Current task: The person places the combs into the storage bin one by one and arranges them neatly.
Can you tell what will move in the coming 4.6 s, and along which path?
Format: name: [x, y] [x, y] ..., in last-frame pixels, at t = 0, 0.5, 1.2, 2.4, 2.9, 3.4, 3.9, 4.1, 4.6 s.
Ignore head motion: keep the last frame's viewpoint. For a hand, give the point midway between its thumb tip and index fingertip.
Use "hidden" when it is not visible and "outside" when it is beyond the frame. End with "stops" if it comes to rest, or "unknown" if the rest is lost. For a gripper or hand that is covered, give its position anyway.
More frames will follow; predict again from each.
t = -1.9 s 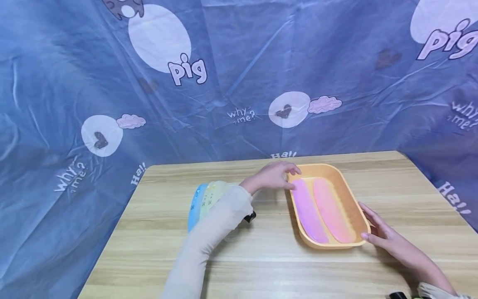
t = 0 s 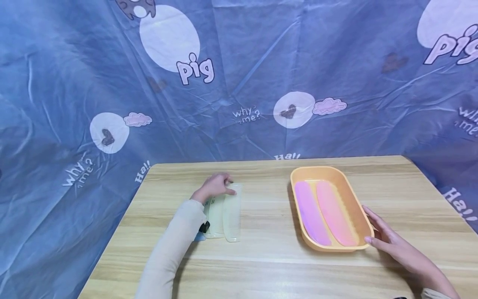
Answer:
pale translucent comb: [232, 213] [233, 214] [234, 215] [236, 213] [248, 204] [264, 195] [280, 185] [290, 184] [319, 194]
left hand: [238, 190] [235, 192] [237, 194] [250, 187] [251, 175] [261, 167] [274, 157] [285, 156] [313, 166]

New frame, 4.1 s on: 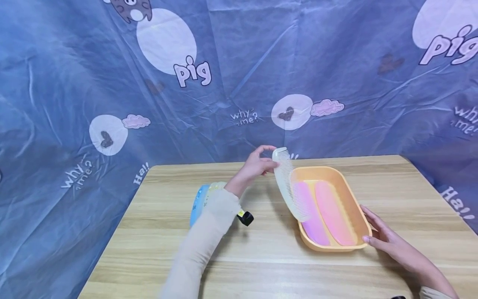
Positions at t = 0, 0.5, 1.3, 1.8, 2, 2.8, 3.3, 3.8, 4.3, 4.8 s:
pale translucent comb: [288, 185] [317, 195] [334, 206] [336, 211] stops
left hand: [283, 157] [311, 167] [330, 179] [331, 185] [331, 185] [331, 186] [319, 182] [287, 178] [259, 173] [245, 175]

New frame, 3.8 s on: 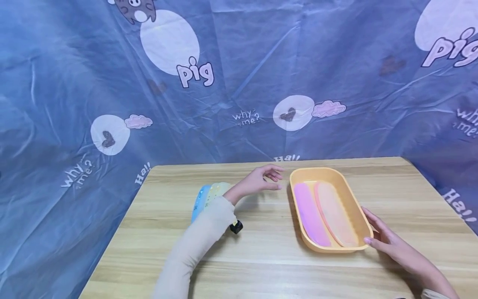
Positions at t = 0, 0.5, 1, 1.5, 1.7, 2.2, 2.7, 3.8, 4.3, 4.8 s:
pale translucent comb with printed spine: [220, 191] [220, 191] [220, 191] [220, 191] [220, 191] [220, 191] [220, 191] [213, 202] stops
left hand: [288, 180] [261, 174] [247, 175] [235, 177] [229, 179] [221, 184] [220, 186] [225, 185] stops

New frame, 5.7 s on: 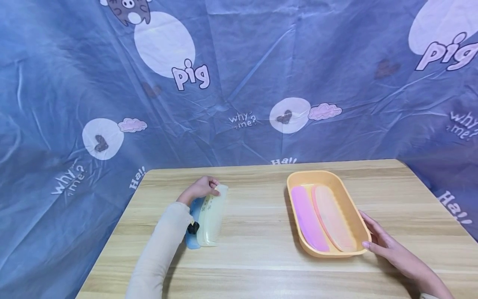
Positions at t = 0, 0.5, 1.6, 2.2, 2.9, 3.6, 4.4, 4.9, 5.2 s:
pale translucent comb with printed spine: [214, 214] [214, 215] [221, 212] [232, 207] [249, 210] [258, 207] [268, 207] [274, 207] [280, 206]
left hand: [223, 191] [224, 189] [226, 183] [235, 178] [252, 180] [261, 178] [271, 177] [277, 176] [282, 175]

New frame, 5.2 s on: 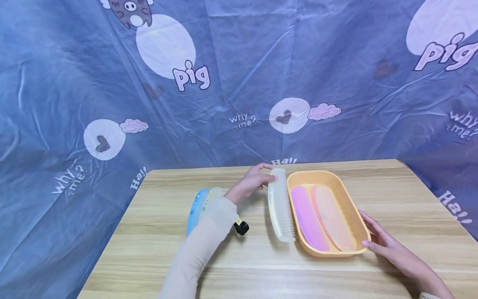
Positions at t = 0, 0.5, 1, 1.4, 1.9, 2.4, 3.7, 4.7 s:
pale translucent comb with printed spine: [279, 205] [290, 203] [300, 205] [305, 208] [309, 213] [309, 214] [309, 218] [309, 218]
left hand: [281, 174] [291, 172] [297, 174] [301, 176] [306, 181] [307, 183] [302, 180] [290, 175]

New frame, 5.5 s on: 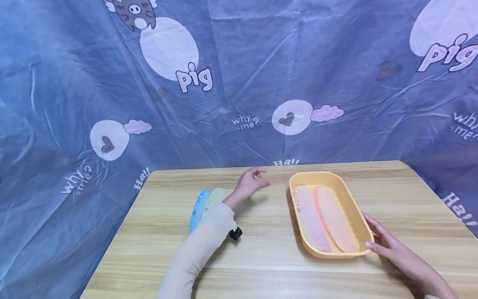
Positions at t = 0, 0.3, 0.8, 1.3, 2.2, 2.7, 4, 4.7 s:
pale translucent comb with printed spine: [214, 199] [214, 199] [214, 199] [214, 199] [214, 199] [214, 199] [209, 219] [208, 218]
left hand: [274, 178] [266, 177] [251, 178] [235, 177] [222, 183] [222, 188] [225, 195] [224, 193]

